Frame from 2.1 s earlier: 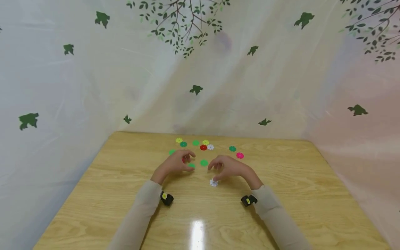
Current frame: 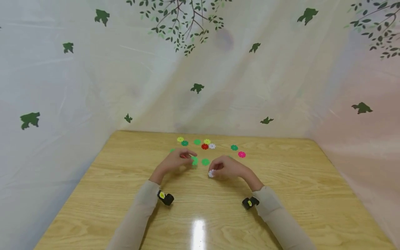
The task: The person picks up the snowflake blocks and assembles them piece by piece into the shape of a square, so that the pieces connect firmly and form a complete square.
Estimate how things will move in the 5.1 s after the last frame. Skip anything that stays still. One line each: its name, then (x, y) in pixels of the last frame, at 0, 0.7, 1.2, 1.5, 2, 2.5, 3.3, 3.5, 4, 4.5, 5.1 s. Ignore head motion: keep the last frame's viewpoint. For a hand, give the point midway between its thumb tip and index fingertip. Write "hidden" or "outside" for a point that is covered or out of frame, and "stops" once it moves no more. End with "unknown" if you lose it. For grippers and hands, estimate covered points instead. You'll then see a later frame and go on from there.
light green snowflake block: (194, 161) (197, 155) (201, 157) (202, 156) (203, 155) (204, 156) (203, 156) (200, 156) (194, 154) (193, 155) (192, 150)
white snowflake block: (211, 174) (209, 157) (208, 156) (208, 156) (209, 154) (210, 156) (208, 156) (205, 155) (199, 155) (199, 154) (198, 150)
left hand: (195, 158) (196, 152) (200, 154) (201, 153) (202, 152) (203, 154) (205, 156) (202, 155) (195, 154) (195, 154) (194, 149)
right hand: (212, 173) (210, 157) (208, 157) (209, 156) (210, 155) (211, 157) (210, 156) (208, 155) (206, 157) (205, 162) (207, 153)

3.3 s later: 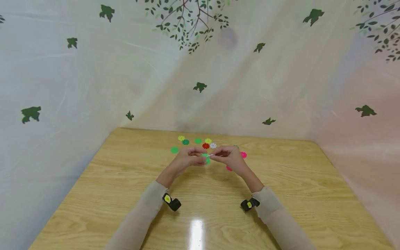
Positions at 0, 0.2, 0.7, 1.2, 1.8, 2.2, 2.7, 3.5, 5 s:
light green snowflake block: (204, 156) (202, 155) (195, 154) (195, 154) (194, 150) (195, 145) (196, 146) (197, 149) (196, 158)
white snowflake block: (209, 156) (207, 155) (200, 154) (200, 154) (199, 150) (200, 145) (202, 147) (203, 149) hidden
light green snowflake block: (207, 162) (207, 162) (207, 162) (205, 161) (207, 154) (209, 147) (208, 148) (209, 147) (205, 150)
left hand: (206, 155) (204, 155) (197, 153) (197, 153) (196, 148) (197, 143) (198, 145) (199, 147) (204, 150)
right hand: (212, 156) (210, 155) (208, 157) (206, 161) (208, 153) (211, 147) (209, 147) (210, 146) (206, 149)

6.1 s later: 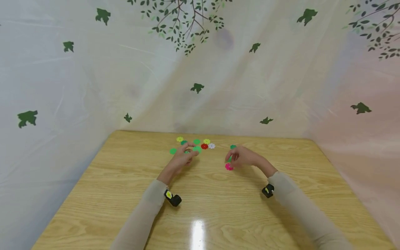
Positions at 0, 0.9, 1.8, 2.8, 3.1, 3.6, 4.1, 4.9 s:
pink snowflake block: (229, 167) (229, 166) (215, 151) (206, 148) (206, 148) (206, 148) (206, 148) (202, 148)
right hand: (229, 163) (228, 167) (214, 151) (206, 147) (206, 147) (207, 147) (206, 147) (203, 147)

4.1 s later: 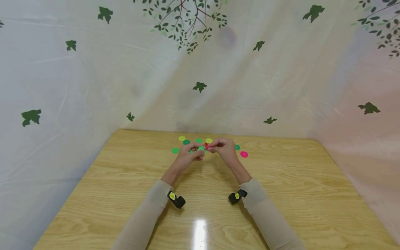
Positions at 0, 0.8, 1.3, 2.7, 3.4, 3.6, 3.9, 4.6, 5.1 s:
light green snowflake block: (202, 149) (200, 152) (198, 155) (197, 153) (197, 150) (197, 150) (197, 148) (197, 149) (202, 158)
light green snowflake block: (232, 159) (232, 159) (232, 159) (217, 145) (208, 145) stops
right hand: (209, 147) (206, 147) (226, 150) (216, 144) (208, 141) stops

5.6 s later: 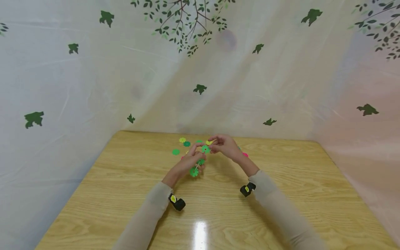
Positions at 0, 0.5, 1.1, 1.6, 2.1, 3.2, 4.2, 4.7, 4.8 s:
light green snowflake block: (206, 149) (202, 147) (200, 145) (199, 145) (199, 145) (199, 148) (202, 151) stops
pink snowflake block: (245, 155) (245, 155) (244, 156) (243, 155) (243, 154) (214, 148) (209, 149) stops
right hand: (210, 144) (225, 147) (243, 154) (243, 156) (243, 154) (215, 150) (209, 150) stops

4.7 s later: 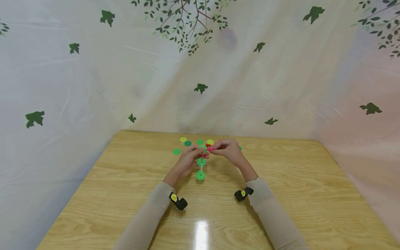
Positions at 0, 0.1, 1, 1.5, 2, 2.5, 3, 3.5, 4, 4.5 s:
dark green snowflake block: (241, 148) (241, 148) (241, 148) (241, 148) (241, 148) (237, 148) (236, 149) (229, 150) (216, 152) (214, 151)
right hand: (211, 151) (212, 151) (210, 154) (217, 148) (238, 144) (237, 146) (237, 149) (230, 149) (218, 150) (215, 151)

